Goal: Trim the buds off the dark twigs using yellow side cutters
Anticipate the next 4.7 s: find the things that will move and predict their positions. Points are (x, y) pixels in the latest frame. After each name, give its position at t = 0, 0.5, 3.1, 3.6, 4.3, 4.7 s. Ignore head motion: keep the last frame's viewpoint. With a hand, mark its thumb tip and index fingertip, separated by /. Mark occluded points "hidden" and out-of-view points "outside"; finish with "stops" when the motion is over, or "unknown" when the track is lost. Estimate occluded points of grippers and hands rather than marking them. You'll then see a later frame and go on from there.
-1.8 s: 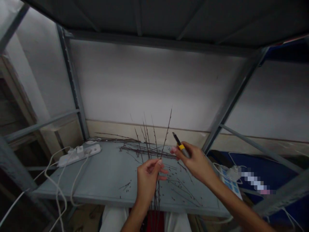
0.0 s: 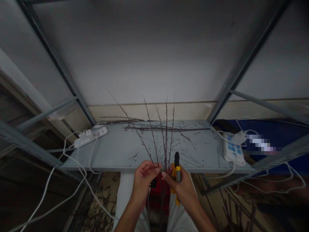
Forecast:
yellow-handled side cutters: (178, 171) (178, 170) hidden (170, 124) (167, 128) (165, 129)
branching bunch of dark twigs: (163, 158) (161, 152) (158, 136) (162, 133) (159, 134) (159, 137)
left hand: (159, 168)/(156, 170) (156, 156)/(152, 150) (156, 129)/(152, 129) (159, 130)/(153, 130) (158, 134)/(151, 130) (158, 138)/(152, 132)

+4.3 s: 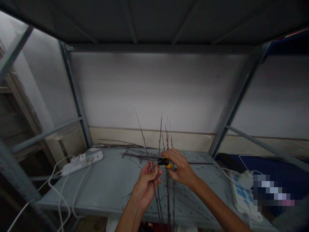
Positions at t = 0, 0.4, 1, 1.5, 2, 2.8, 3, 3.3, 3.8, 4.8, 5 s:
yellow-handled side cutters: (168, 164) (166, 165) (172, 150) (174, 150) (181, 144) (187, 127) (189, 125) (189, 130) (191, 119) (187, 130) (186, 134)
branching bunch of dark twigs: (160, 171) (160, 174) (158, 165) (159, 159) (159, 156) (158, 151) (158, 153) (158, 154) (160, 155) (161, 147) (159, 150)
left hand: (160, 171)/(152, 164) (159, 175)/(152, 166) (162, 169)/(161, 166) (162, 156)/(165, 157) (165, 156)/(167, 156) (165, 159)/(166, 159) (165, 159)/(166, 160) (166, 161)/(166, 159) (170, 163)/(170, 165) (170, 141)/(171, 142) (171, 143)/(171, 143)
right hand: (171, 167)/(162, 157) (167, 166)/(159, 159) (162, 152)/(163, 149) (164, 152)/(164, 150) (191, 149)/(179, 136) (190, 129)/(185, 121) (195, 126)/(188, 119) (194, 131)/(189, 127) (178, 122)/(179, 123) (195, 130)/(186, 126) (194, 134)/(188, 131)

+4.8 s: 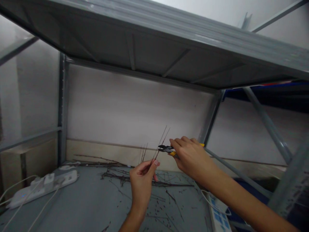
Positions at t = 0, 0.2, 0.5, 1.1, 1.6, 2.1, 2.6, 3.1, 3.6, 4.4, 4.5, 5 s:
yellow-handled side cutters: (172, 151) (171, 155) (169, 156) (164, 152) (169, 159) (164, 170) (165, 173) (165, 167) (165, 166) (166, 167) (167, 166) (150, 173)
branching bunch of dark twigs: (148, 168) (147, 170) (146, 169) (145, 180) (145, 183) (143, 182) (140, 179) (141, 181) (141, 182) (140, 184) (139, 184) (134, 187)
left hand: (157, 161)/(158, 162) (158, 163)/(158, 163) (156, 161)/(157, 163) (150, 167)/(153, 164) (151, 170)/(150, 170) (152, 173)/(152, 173) (149, 171)/(148, 172) (151, 173)/(150, 173) (151, 175)/(151, 174) (152, 178)/(153, 178) (151, 179)/(151, 179) (133, 186)/(131, 182)
right hand: (179, 152)/(172, 147) (178, 156)/(173, 152) (176, 159)/(172, 159) (155, 152)/(155, 155) (164, 158)/(163, 153) (168, 171)/(165, 165) (160, 173)/(161, 174) (159, 170)/(161, 171) (158, 167)/(165, 173) (157, 168)/(166, 170) (157, 166)/(166, 171) (139, 169)/(143, 170)

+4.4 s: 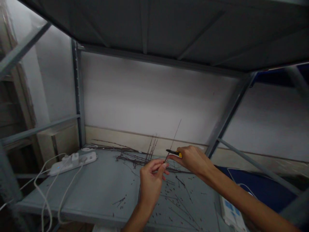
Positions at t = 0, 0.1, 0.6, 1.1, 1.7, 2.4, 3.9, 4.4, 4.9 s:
yellow-handled side cutters: (179, 154) (180, 154) (162, 159) (158, 162) (178, 149) (181, 139) (164, 162) (162, 165) (158, 167)
branching bunch of dark twigs: (154, 168) (153, 167) (148, 169) (147, 156) (152, 158) (153, 160) (157, 172) (152, 162) (152, 156)
left hand: (166, 163)/(166, 163) (165, 164)/(164, 164) (150, 168)/(147, 165) (151, 151)/(150, 149) (162, 154)/(161, 159) (165, 157)/(165, 161) (139, 157)/(143, 162) (134, 148)/(138, 135) (152, 143)/(157, 147)
right hand: (170, 155)/(179, 157) (170, 152)/(179, 158) (152, 155)/(155, 156) (149, 159)/(149, 168) (171, 150)/(170, 147) (174, 140)/(178, 143) (155, 160)/(154, 161) (153, 160)/(153, 171) (148, 164)/(150, 170)

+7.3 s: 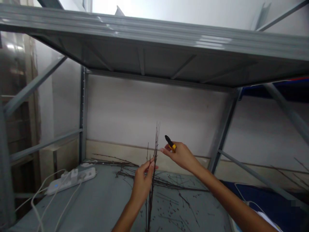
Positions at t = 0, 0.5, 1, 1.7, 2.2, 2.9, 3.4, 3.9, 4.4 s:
yellow-handled side cutters: (173, 146) (166, 149) (169, 151) (174, 151) (172, 156) (170, 156) (176, 147) (176, 144) (180, 146)
left hand: (154, 163)/(156, 158) (159, 165)/(159, 162) (158, 162)/(158, 161) (161, 164)/(159, 165) (161, 165)/(160, 167) (161, 165)/(161, 168) (160, 165)/(158, 168) (162, 166)/(157, 169) (162, 168)/(158, 171)
right hand: (161, 149)/(166, 151) (157, 153)/(160, 153) (160, 153)/(161, 152) (167, 156)/(173, 152) (164, 162)/(170, 157) (161, 162)/(170, 160) (165, 149)/(173, 155) (165, 147)/(167, 149) (171, 150)/(178, 149)

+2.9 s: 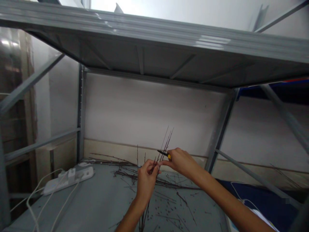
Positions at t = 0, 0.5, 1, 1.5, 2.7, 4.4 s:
yellow-handled side cutters: (168, 155) (175, 146) (175, 144) (178, 146) (178, 145) (180, 141)
left hand: (160, 164)/(159, 167) (158, 165)/(156, 168) (161, 166)/(155, 168) (160, 167)/(156, 170) stops
right hand: (160, 162)/(169, 159) (164, 149)/(171, 155) (164, 146)/(166, 149) (169, 149)/(177, 149) (168, 148)/(178, 150) (170, 144)/(181, 149)

